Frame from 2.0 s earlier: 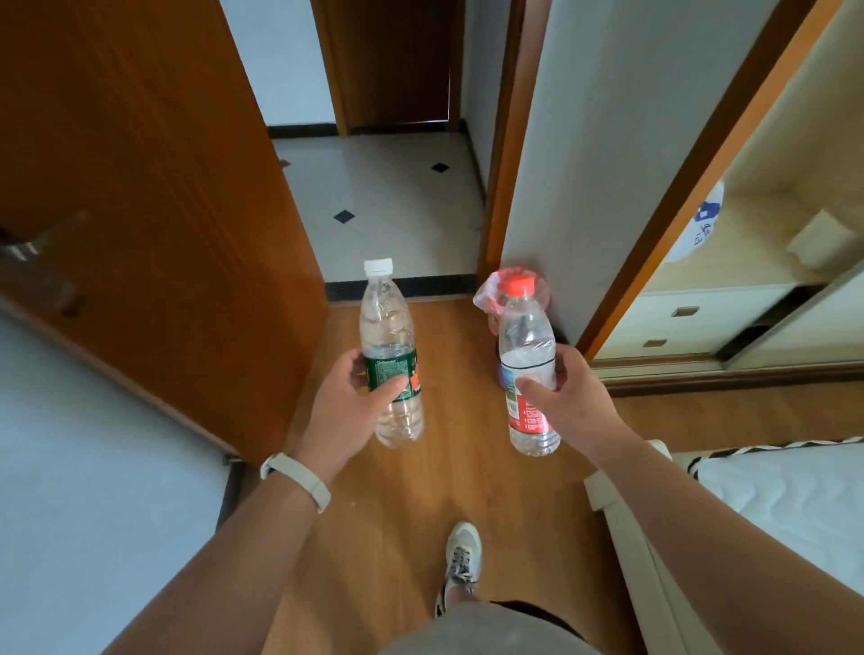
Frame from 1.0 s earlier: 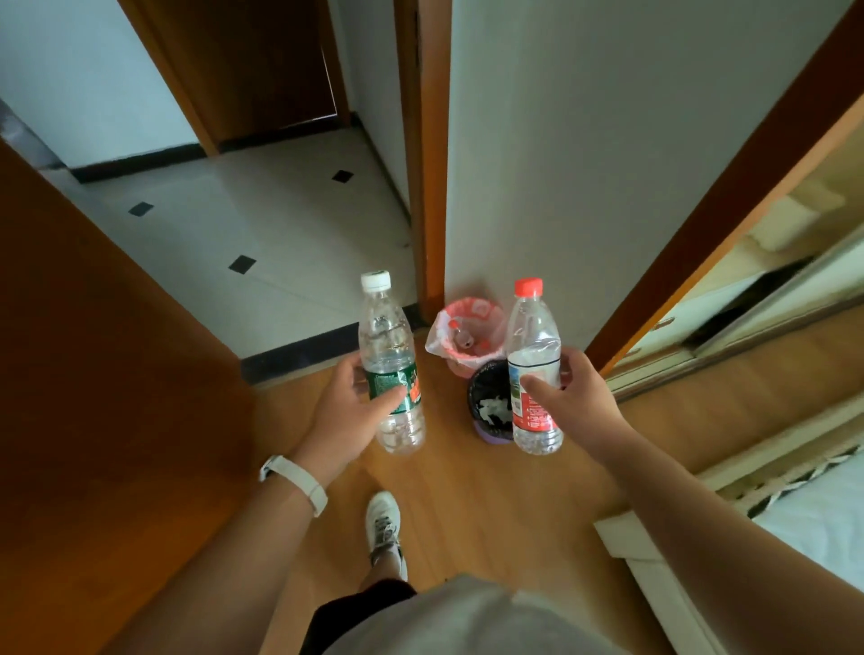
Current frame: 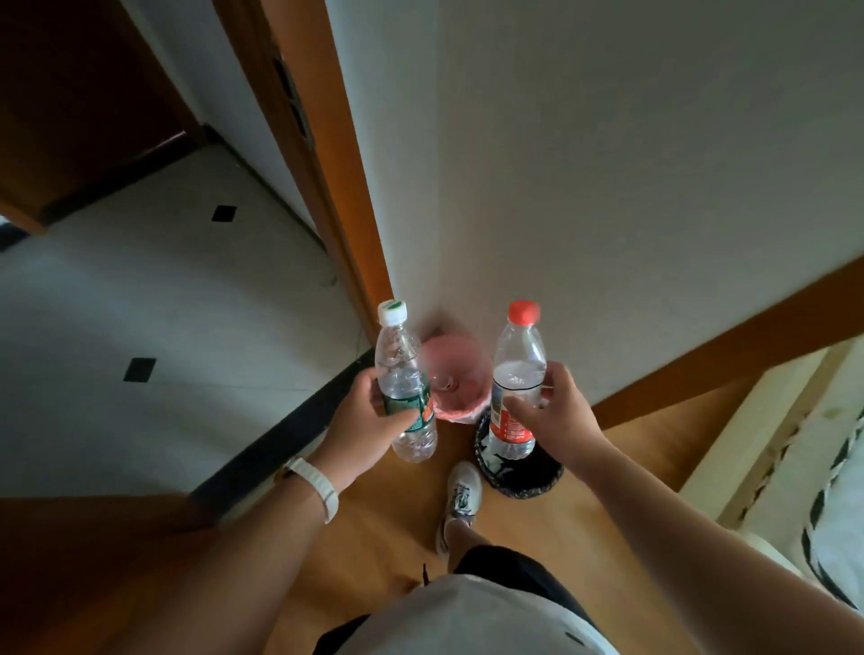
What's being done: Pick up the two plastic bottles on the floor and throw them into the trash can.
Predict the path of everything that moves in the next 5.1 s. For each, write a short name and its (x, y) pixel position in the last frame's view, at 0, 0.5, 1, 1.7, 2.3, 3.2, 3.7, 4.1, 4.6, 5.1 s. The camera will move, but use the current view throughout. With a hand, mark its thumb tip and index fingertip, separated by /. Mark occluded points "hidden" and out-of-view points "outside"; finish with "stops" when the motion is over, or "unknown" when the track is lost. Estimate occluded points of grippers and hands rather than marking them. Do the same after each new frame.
clear bottle with green label and white cap: (405, 384) (424, 321) (432, 338) (439, 364) (424, 343) hidden hidden hidden hidden hidden
clear bottle with red label and red cap: (517, 382) (507, 330) (482, 343) (458, 368) (439, 337) hidden hidden hidden hidden hidden
left hand: (417, 412)/(400, 376) (435, 344)/(417, 318) (441, 354)/(428, 337) (434, 389)/(431, 366) (421, 349)/(427, 334) (460, 338)/(478, 313) (735, 594)/(780, 550) outside outside outside
right hand: (504, 397)/(529, 370) (496, 341)/(517, 320) (470, 353)/(491, 340) (462, 389)/(472, 374) (455, 350)/(462, 344) (507, 372)/(540, 357) outside outside outside unknown

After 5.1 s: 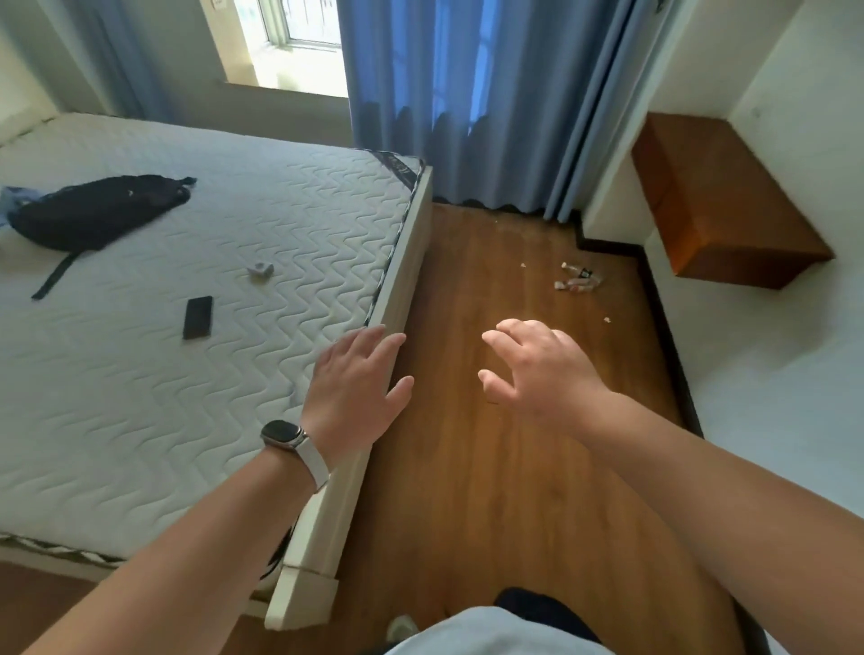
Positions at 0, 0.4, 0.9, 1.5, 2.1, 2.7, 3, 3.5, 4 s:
left hand: (408, 377)/(398, 336) (449, 305)/(444, 272) (518, 210)/(515, 189) (551, 167)/(553, 153) (547, 122)/(553, 111) (581, 107)/(590, 100) (596, 105)/(608, 94) (600, 136)/(604, 136) (581, 220)/(587, 220)
right hand: (485, 374)/(495, 345) (504, 306)/(513, 289) (569, 220)/(574, 213) (591, 176)/(599, 174) (584, 125)/(594, 127) (609, 112)/(615, 117) (627, 100)/(631, 107) (618, 139)/(629, 146) (587, 230)/(594, 235)

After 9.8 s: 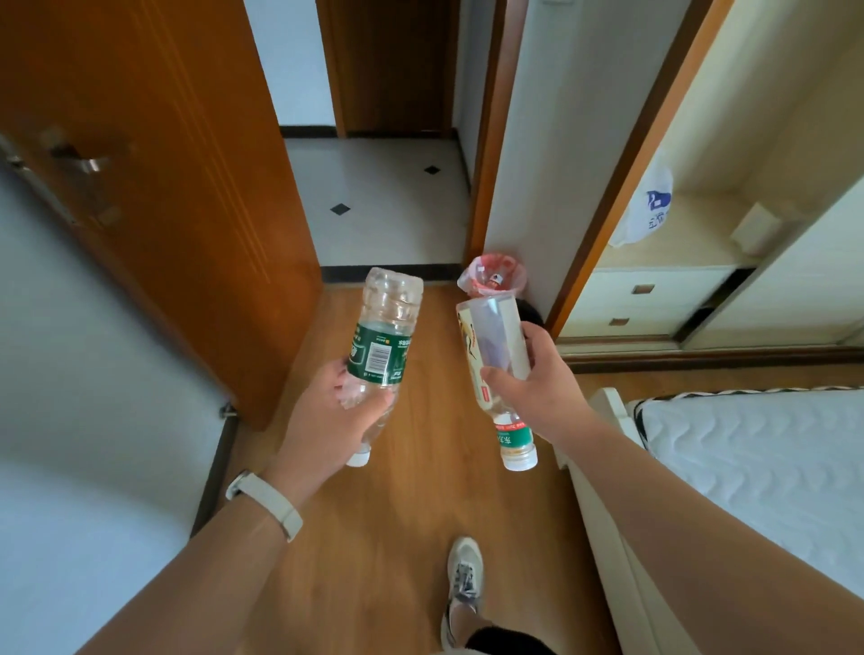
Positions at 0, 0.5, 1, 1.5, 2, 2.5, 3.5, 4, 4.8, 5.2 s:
clear bottle with green label and white cap: (379, 359) (444, 232) (441, 182) (435, 152) (465, 148) (490, 166) (484, 269) (489, 283) stops
square clear bottle with green neck band: (498, 375) (526, 259) (513, 205) (508, 183) (520, 197) (532, 202) (511, 294) (504, 298) stops
left hand: (399, 388)/(371, 358) (466, 237)/(444, 216) (445, 179)/(435, 162) (435, 141)/(427, 132) (471, 132)/(466, 129) (496, 150)/(493, 148) (488, 255)/(482, 257) (489, 243)/(488, 245) (499, 150)/(509, 148) (508, 121)/(524, 118)
right hand: (478, 365)/(510, 322) (519, 227)/(545, 200) (497, 168)/(523, 153) (490, 143)/(517, 137) (512, 154)/(533, 156) (527, 161)/(545, 163) (505, 265)/(520, 270) (509, 256)/(517, 260) (506, 160)/(520, 164) (522, 123)/(541, 129)

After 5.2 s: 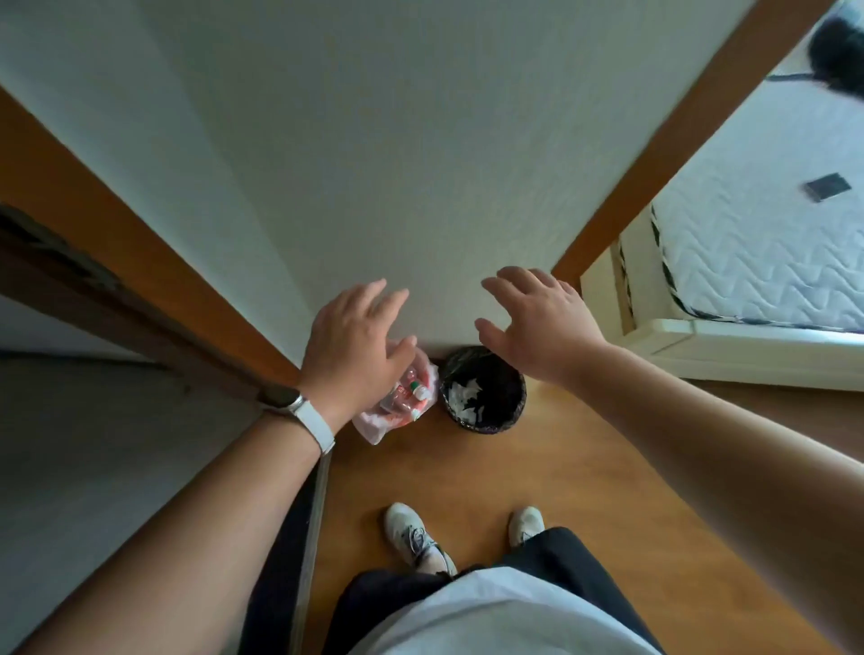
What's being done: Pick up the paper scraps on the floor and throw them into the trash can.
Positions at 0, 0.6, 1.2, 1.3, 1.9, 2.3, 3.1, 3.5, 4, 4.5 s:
left hand: (406, 338)/(396, 294) (759, 370)/(737, 320) outside outside outside outside outside outside outside outside
right hand: (477, 319)/(484, 280) (844, 391)/(834, 340) outside outside outside outside outside outside outside outside

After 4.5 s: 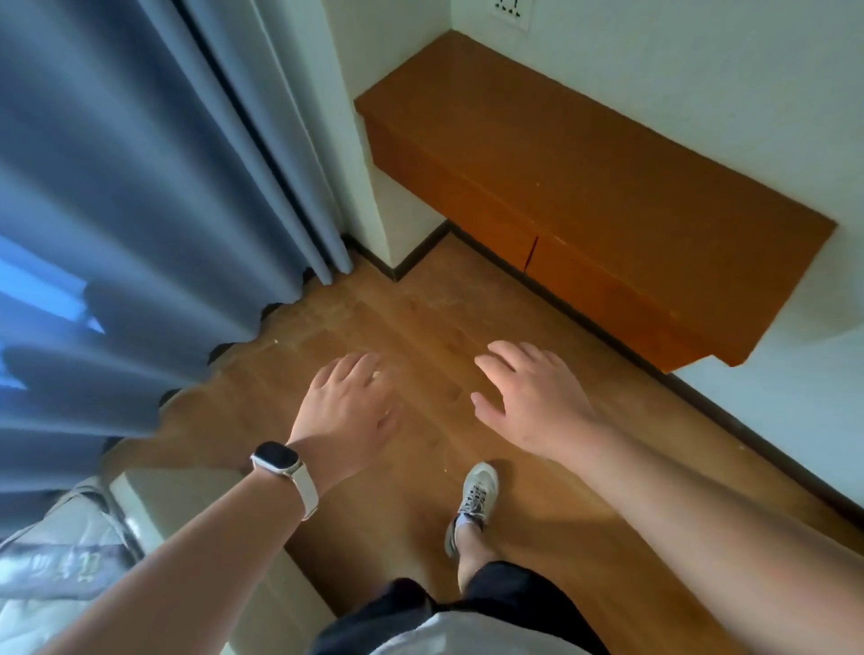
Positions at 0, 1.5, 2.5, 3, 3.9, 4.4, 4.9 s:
white paper scrap: hidden hidden (460, 362) (513, 400) (524, 398) (578, 404) (709, 457)
white paper scrap: (515, 350) (515, 350) (515, 363) (527, 385) (553, 435) (613, 465) (756, 588)
white paper scrap: (545, 448) (545, 448) (545, 448) (548, 441) (554, 439) (608, 472) (736, 589)
left hand: (391, 407)/(394, 376) (373, 382)/(379, 373) (457, 361)/(460, 362) (514, 398)/(517, 401) (525, 398)/(527, 401) (574, 406)/(580, 410) (707, 465)/(721, 469)
right hand: (476, 393)/(484, 365) (476, 361)/(487, 352) (515, 366)/(514, 363) (544, 433)/(545, 429) (553, 434)/(554, 431) (610, 465)/(614, 459) (749, 582)/(762, 576)

